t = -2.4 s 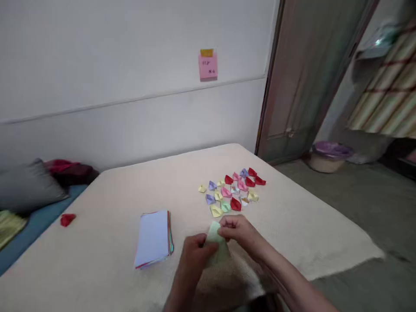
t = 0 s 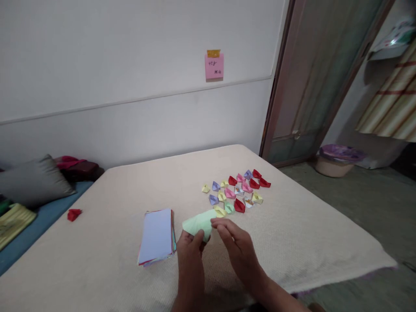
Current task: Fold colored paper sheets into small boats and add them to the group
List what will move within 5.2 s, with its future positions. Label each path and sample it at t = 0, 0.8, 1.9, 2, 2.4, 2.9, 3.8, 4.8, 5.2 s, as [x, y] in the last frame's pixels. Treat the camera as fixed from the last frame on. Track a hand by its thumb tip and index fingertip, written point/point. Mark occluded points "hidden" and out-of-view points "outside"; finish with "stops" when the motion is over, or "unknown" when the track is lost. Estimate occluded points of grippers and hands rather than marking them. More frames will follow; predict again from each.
light green origami paper: [200, 224] [209, 234] [208, 233] [207, 233] [213, 233] [213, 237] [210, 248] [207, 245] [207, 253]
left hand: [205, 228]/[204, 224] [212, 232]/[212, 228] [197, 222]/[204, 228] [206, 227]/[208, 231] [210, 230]/[213, 231] [208, 229]/[208, 235] [206, 229]/[204, 227] [200, 228]/[203, 232] [196, 224]/[201, 228]
right hand: [219, 225]/[213, 225] [220, 231]/[216, 228] [223, 232]/[215, 234] [222, 231]/[215, 235] [221, 229]/[218, 221] [217, 229]/[220, 236] [218, 245]/[207, 244] [213, 243]/[199, 241] [215, 251]/[199, 248]

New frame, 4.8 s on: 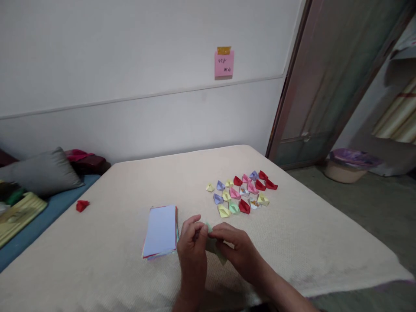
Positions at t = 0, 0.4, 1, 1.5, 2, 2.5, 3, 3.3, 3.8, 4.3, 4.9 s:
light green origami paper: [213, 244] [213, 251] [211, 239] [212, 240] [209, 242] [212, 246] [215, 248] [217, 252] [219, 250] [216, 241] [215, 239]
left hand: [205, 226]/[208, 230] [202, 222]/[207, 226] [200, 224]/[198, 217] [206, 227]/[206, 227] [205, 226]/[207, 232] [208, 229]/[205, 229] [207, 228]/[210, 229] [211, 236]/[211, 237] [212, 232]/[207, 243] [215, 230]/[212, 239] [214, 234]/[213, 237]
right hand: [218, 242]/[205, 239] [220, 250]/[204, 246] [222, 241]/[209, 238] [218, 241]/[205, 238] [216, 243]/[202, 242] [224, 246]/[210, 243] [224, 248]/[214, 243] [230, 253]/[216, 248] [228, 249]/[219, 244] [226, 235]/[226, 229] [225, 234]/[225, 231]

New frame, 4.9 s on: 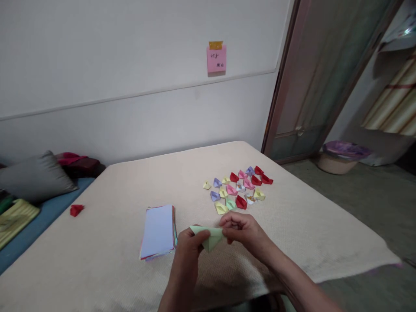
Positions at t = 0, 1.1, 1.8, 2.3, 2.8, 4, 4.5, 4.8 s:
light green origami paper: [211, 237] [211, 236] [211, 231] [212, 232] [213, 231] [210, 228] [210, 224] [209, 221]
left hand: [210, 232]/[210, 235] [210, 230]/[209, 231] [209, 227]/[210, 230] [210, 228]/[211, 232] [211, 227]/[211, 234] [193, 220]/[200, 232] [201, 223]/[205, 228] [206, 223]/[208, 220]
right hand: [221, 231]/[221, 229] [225, 229]/[222, 232] [227, 214]/[225, 210] [224, 226]/[225, 216] [226, 219]/[224, 219] [226, 221]/[223, 218] [229, 225]/[222, 224] [229, 226]/[218, 228]

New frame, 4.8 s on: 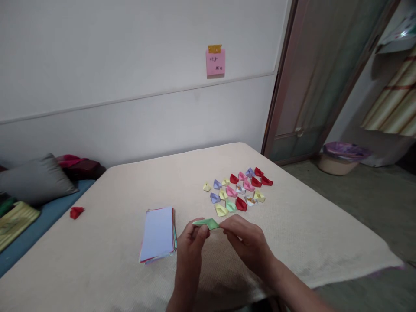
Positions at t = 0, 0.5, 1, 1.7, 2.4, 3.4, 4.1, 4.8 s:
light green origami paper: [209, 224] [209, 232] [216, 238] [216, 233] [214, 228] [212, 227] [214, 230] [214, 231]
left hand: [205, 225]/[207, 222] [208, 233]/[213, 223] [212, 235]/[215, 220] [212, 233]/[211, 233] [209, 233]/[211, 231] [206, 228]/[203, 221] [213, 230]/[213, 229] [209, 230]/[210, 238]
right hand: [228, 228]/[218, 230] [222, 234]/[213, 225] [222, 240]/[216, 221] [219, 236]/[217, 225] [225, 232]/[219, 232] [226, 239]/[218, 241] [218, 230]/[223, 236] [217, 233]/[222, 242]

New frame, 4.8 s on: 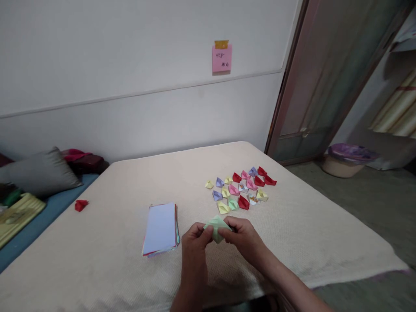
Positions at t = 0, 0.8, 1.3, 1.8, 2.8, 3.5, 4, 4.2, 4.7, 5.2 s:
left hand: [212, 226]/[213, 234] [217, 227]/[201, 212] [211, 226]/[209, 232] [212, 223]/[215, 223] [211, 229]/[212, 228] [203, 221]/[209, 221] [211, 225]/[214, 226] [210, 225]/[214, 225] [213, 225]/[217, 227] [206, 223]/[214, 230]
right hand: [220, 229]/[225, 238] [224, 222]/[231, 230] [230, 208]/[230, 225] [221, 224]/[221, 227] [218, 232]/[209, 228] [222, 232]/[210, 233] [221, 230]/[219, 229] [225, 224]/[218, 226] [221, 221]/[220, 229] [220, 225]/[218, 233]

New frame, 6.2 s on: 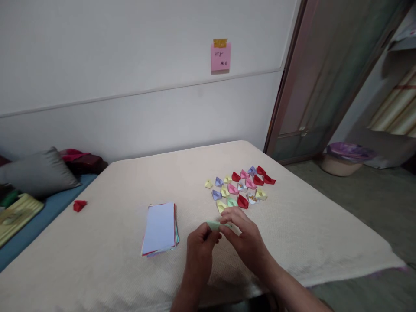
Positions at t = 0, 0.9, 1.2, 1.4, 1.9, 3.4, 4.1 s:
left hand: [219, 229]/[221, 238] [221, 232]/[223, 232] [219, 226]/[224, 220] [216, 227]/[222, 224] [216, 228]/[215, 226] [211, 227]/[210, 228] [215, 230]/[216, 233]
right hand: [223, 224]/[222, 227] [224, 226]/[223, 232] [224, 226]/[228, 234] [222, 229]/[224, 238] [222, 225]/[218, 229] [225, 235]/[220, 227] [225, 234]/[221, 225]

